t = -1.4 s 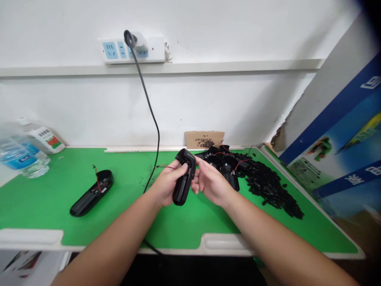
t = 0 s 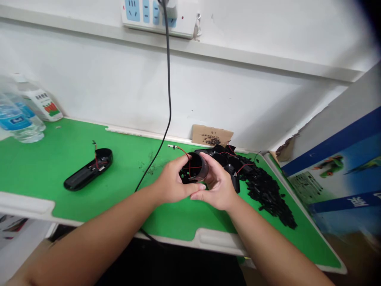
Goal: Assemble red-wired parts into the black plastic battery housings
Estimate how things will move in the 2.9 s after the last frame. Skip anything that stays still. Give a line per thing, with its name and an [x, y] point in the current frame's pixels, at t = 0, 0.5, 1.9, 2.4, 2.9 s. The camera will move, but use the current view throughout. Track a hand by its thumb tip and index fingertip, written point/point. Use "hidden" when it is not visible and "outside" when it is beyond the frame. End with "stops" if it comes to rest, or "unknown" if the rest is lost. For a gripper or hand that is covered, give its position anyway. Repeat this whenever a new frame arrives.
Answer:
black battery housing with red wires: [194, 168] [192, 163] [194, 166] [189, 159] [131, 138]
left hand: [204, 186]/[202, 161] [201, 178]/[193, 151] [203, 185]/[191, 163] [195, 174]/[187, 153] [161, 154]/[142, 134]
right hand: [192, 197]/[199, 155] [197, 184]/[199, 151] [202, 175]/[192, 161] [196, 168]/[193, 157] [223, 149]/[211, 144]

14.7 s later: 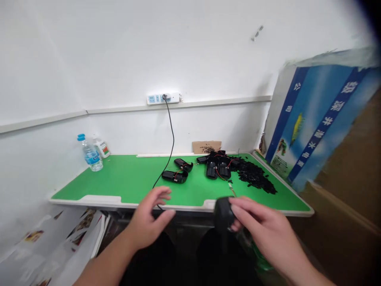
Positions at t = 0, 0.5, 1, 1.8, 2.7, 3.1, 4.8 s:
black battery housing with red wires: [224, 218] [192, 166] [202, 158] [201, 161] [200, 161] [200, 161] [202, 163]
left hand: [169, 211]/[168, 191] [197, 167]/[195, 157] [205, 157]/[199, 147] [203, 158]/[198, 149] [207, 160]/[203, 156] [206, 160]/[202, 155] [208, 157]/[205, 157]
right hand: [232, 210]/[226, 204] [205, 143]/[206, 136] [206, 153]/[203, 153] [205, 159]/[200, 158] [203, 166]/[199, 159] [203, 166]/[199, 159] [215, 158]/[209, 147]

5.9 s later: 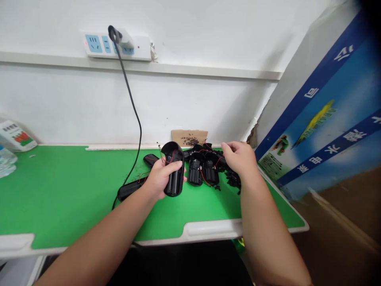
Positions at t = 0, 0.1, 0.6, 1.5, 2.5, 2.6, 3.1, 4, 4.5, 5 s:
small black plastic clip: hidden hidden hidden [205, 156] [190, 166] [190, 166] [189, 169] [188, 162] [187, 158] [189, 162]
right hand: [223, 144]/[223, 152] [224, 150]/[226, 159] [222, 174]/[221, 174] [204, 155]/[206, 157] [193, 167]/[188, 162] [193, 168]/[190, 164] [191, 168]/[189, 168] [190, 165]/[189, 169] [192, 165]/[183, 159] [189, 165]/[188, 162]

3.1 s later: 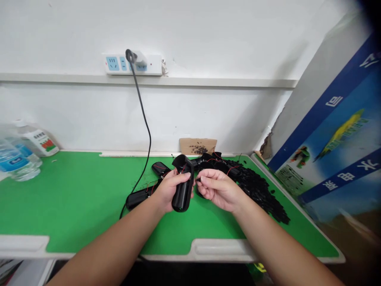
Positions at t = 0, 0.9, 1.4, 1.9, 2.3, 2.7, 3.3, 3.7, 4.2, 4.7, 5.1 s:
small black plastic clip: [198, 180] [198, 172] [196, 168] [199, 172] [197, 176] [195, 175] [195, 174] [191, 174] [192, 175] stops
left hand: [191, 175]/[189, 177] [190, 172]/[187, 169] [193, 175]/[187, 169] [190, 171]/[183, 168] [191, 173]/[189, 174] [195, 174]/[187, 171] [194, 174]/[186, 170] [188, 170]/[181, 166] [189, 172]/[182, 167] stops
right hand: [201, 179]/[199, 179] [200, 175]/[198, 179] [202, 175]/[192, 168] [199, 176]/[198, 172] [199, 176]/[195, 177] [197, 176]/[195, 174] [195, 176]/[195, 177] [192, 180]/[187, 179] [191, 182]/[189, 187] stops

